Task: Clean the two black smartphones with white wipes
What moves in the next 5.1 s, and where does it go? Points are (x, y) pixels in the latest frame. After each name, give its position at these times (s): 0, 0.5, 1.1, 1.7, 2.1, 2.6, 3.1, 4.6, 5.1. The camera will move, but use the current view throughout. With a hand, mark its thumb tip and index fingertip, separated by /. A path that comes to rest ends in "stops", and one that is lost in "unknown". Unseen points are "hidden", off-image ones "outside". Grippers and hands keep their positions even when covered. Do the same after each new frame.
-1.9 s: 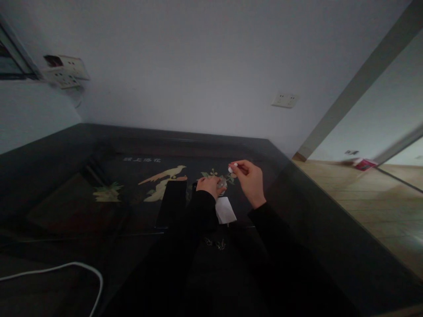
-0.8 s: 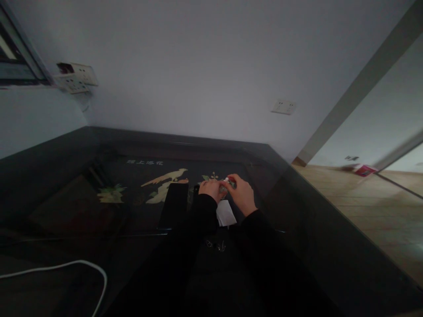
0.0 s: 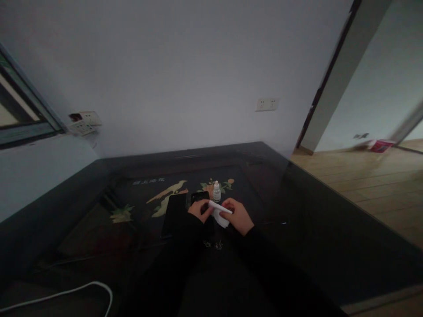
white wipe: (220, 213) (216, 216) (221, 212) (216, 214) (211, 203) (208, 201) (206, 210) (201, 228) (199, 240)
black smartphone with round camera module: (200, 201) (200, 201) (200, 201) (194, 212) (208, 220) (208, 219) (207, 220) (197, 212) (205, 217)
left hand: (212, 209)/(212, 204) (211, 207)/(209, 201) (194, 213)/(190, 214) (187, 209)/(188, 201) (196, 214)/(198, 202) (198, 220)/(201, 201) (196, 218)/(197, 203) (189, 214)/(185, 201) (192, 213)/(196, 203)
right hand: (220, 214)/(222, 209) (216, 214)/(214, 209) (218, 209)/(221, 209) (213, 211)/(215, 208) (208, 200)/(210, 198) (206, 199)/(207, 197) (203, 206)/(204, 204) (194, 230)/(196, 226) (200, 241)/(194, 247)

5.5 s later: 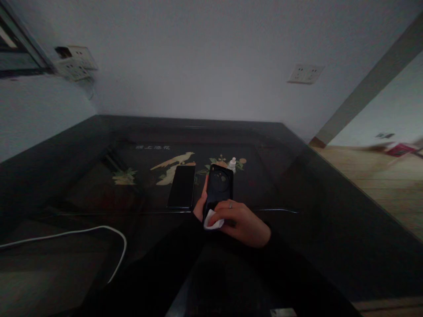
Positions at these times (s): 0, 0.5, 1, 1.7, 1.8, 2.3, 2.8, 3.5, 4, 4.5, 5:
white wipe: (212, 221) (214, 218) (229, 195) (225, 200) (224, 196) (223, 193) (220, 188) (224, 193) (221, 172) (236, 170) (230, 179)
black smartphone with round camera module: (219, 195) (216, 194) (213, 195) (211, 193) (212, 194) (213, 196) (212, 198) (214, 200) (216, 201) (218, 205) (218, 212)
left hand: (205, 189)/(208, 178) (206, 188)/(207, 177) (212, 197)/(201, 179) (213, 197)/(199, 180) (214, 200)/(201, 180) (215, 203)/(206, 181) (217, 209)/(210, 179) (218, 211)/(212, 181) (221, 216)/(214, 182) (208, 194)/(225, 187) (207, 195)/(236, 206)
right hand: (218, 223)/(210, 228) (219, 223)/(209, 228) (227, 198)/(224, 197) (227, 203)/(224, 206) (227, 202)/(223, 204) (224, 197)/(221, 198) (223, 192)/(219, 194) (227, 198)/(221, 198) (221, 177)/(217, 177) (237, 177)/(232, 177) (233, 182)/(227, 182)

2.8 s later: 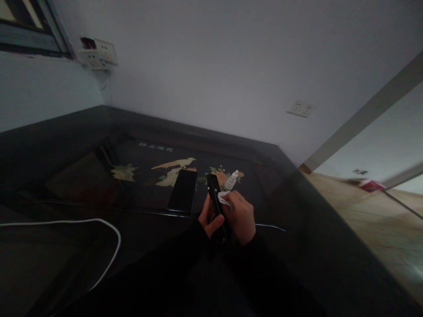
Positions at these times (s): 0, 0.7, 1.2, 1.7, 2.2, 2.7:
white wipe: (224, 197) (228, 203) (227, 183) (242, 183) (234, 191) (233, 191)
black smartphone with round camera module: (217, 206) (219, 208) (222, 209) (220, 213) (221, 220) (222, 222)
left hand: (222, 217)/(216, 188) (223, 219)/(218, 190) (227, 224)/(220, 190) (214, 201)/(227, 197) (213, 202)/(237, 217) (213, 204)/(236, 217)
right hand: (226, 202)/(222, 203) (229, 207)/(224, 207) (227, 187)/(223, 186) (242, 190)/(237, 188) (236, 193)/(230, 192) (238, 194)/(230, 192)

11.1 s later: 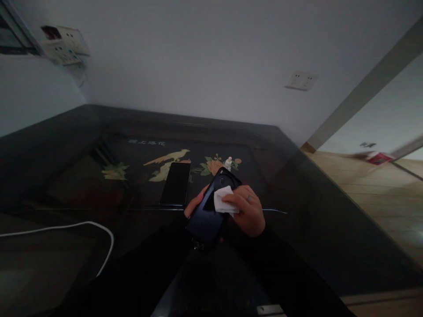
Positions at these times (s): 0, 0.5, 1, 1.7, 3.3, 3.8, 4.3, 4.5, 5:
white wipe: (225, 200) (238, 184) (239, 183) (233, 179) (201, 230) (197, 237) (203, 220) (217, 203) (221, 198)
black smartphone with round camera module: hidden (214, 211) (215, 212) (216, 211) hidden hidden (206, 193) (202, 189) (200, 190)
right hand: (229, 203)/(221, 204) (242, 188)/(235, 187) (243, 184)/(236, 184) (237, 184)/(226, 176) (207, 225)/(197, 222) (204, 229)/(194, 226) (205, 221)/(196, 216) (214, 207)/(208, 201) (217, 203)/(212, 198)

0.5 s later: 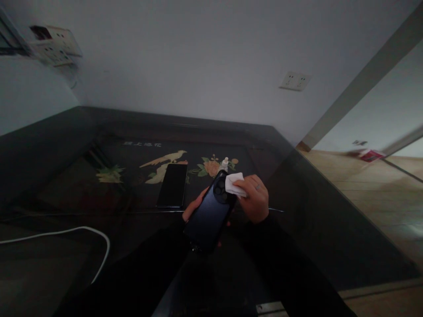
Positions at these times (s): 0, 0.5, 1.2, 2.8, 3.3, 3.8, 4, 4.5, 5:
white wipe: (235, 184) (235, 183) (229, 179) (198, 231) (194, 238) (201, 221) (214, 204) (219, 198) (218, 199)
black smartphone with round camera module: (211, 211) (213, 213) (213, 212) hidden hidden (204, 194) (199, 190) stops
right hand: (239, 188)/(232, 187) (240, 184)/(232, 184) (233, 184)/(223, 177) (204, 226)/(194, 223) (201, 230)/(191, 227) (202, 222)/(193, 217) (211, 208)/(205, 202) (214, 203)/(209, 198) (212, 203)/(208, 201)

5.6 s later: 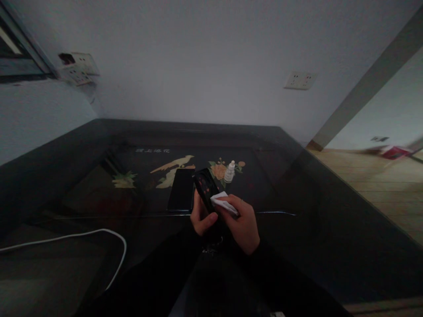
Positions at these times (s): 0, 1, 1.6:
white wipe: (223, 203) (227, 190) (218, 185)
black smartphone with round camera module: (211, 199) (217, 206) (215, 210)
left hand: (215, 214)/(206, 184) (224, 224)/(213, 185) (223, 225)/(215, 186)
right hand: (219, 206)/(214, 203) (223, 193)/(218, 190) (217, 189)/(208, 184)

